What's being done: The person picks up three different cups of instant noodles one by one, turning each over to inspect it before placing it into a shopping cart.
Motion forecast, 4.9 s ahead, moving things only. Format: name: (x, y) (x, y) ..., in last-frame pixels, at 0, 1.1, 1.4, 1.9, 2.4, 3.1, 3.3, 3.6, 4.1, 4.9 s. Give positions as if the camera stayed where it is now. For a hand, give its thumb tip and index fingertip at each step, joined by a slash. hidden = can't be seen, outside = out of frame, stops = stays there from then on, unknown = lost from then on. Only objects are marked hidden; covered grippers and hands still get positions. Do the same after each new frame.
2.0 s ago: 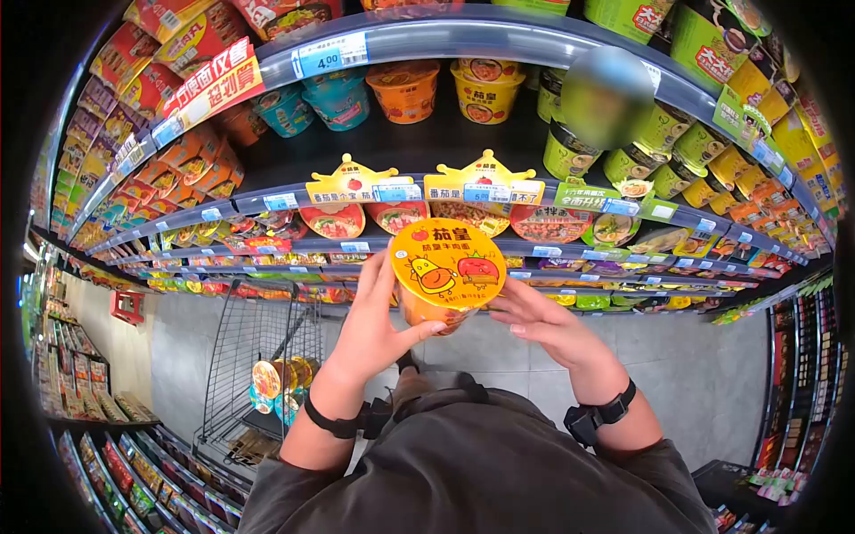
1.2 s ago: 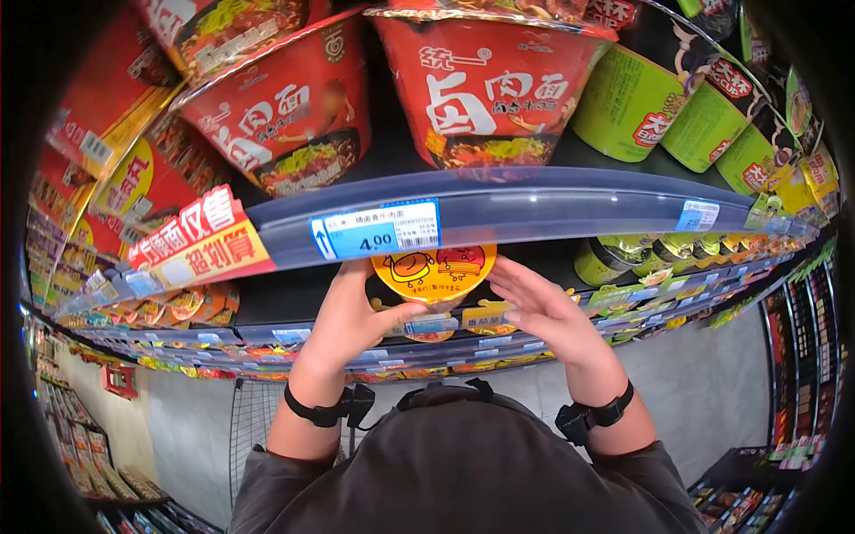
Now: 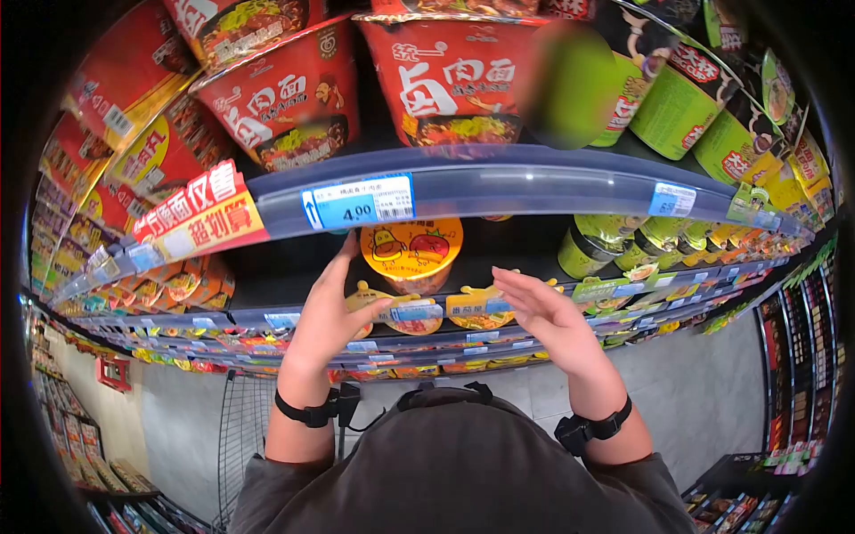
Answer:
orange instant noodle cup: (284, 470) (284, 470) (284, 470) (284, 470) (284, 470) (284, 470) (284, 470) (283, 470) (272, 481) outside
left hand: (382, 303)/(354, 236) (349, 526)/(323, 501) outside outside outside (263, 505)/(259, 496) (268, 492)/(267, 485) (274, 482)/(276, 479) (265, 499)/(264, 491) outside
right hand: (518, 320)/(504, 272) (492, 453)/(473, 443) (378, 499)/(363, 489) outside/(267, 531) (275, 521)/(270, 513) (274, 461)/(277, 462) (279, 460)/(283, 461) (281, 462)/(287, 464) (271, 472)/(276, 476) outside

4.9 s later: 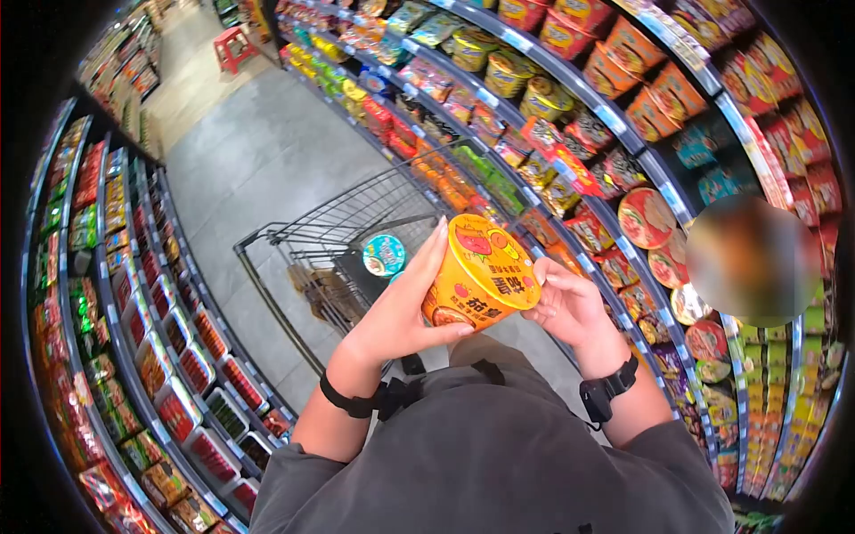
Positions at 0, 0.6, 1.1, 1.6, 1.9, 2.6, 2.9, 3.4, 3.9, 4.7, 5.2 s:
orange instant noodle cup: (480, 274) (576, 293) (695, 332) (736, 345) (761, 310) (765, 263) (759, 262) (762, 254) stops
left hand: (468, 328)/(443, 225) (571, 339)/(545, 231) (684, 359)/(703, 297) (720, 363)/(740, 318) (747, 332)/(753, 281) (755, 267)/(759, 231) (750, 257)/(750, 244) (744, 253)/(749, 225) (725, 293)/(736, 270) (656, 280)/(664, 247) (366, 276)/(347, 237)
right hand: (554, 273)/(543, 276) (633, 331)/(614, 288) (700, 377)/(697, 345) (732, 393)/(737, 361) (758, 369)/(763, 331) (769, 307)/(773, 278) (763, 296)/(771, 273) (769, 317)/(771, 293) (742, 369)/(740, 350) (709, 348)/(703, 332) (620, 287)/(600, 269)

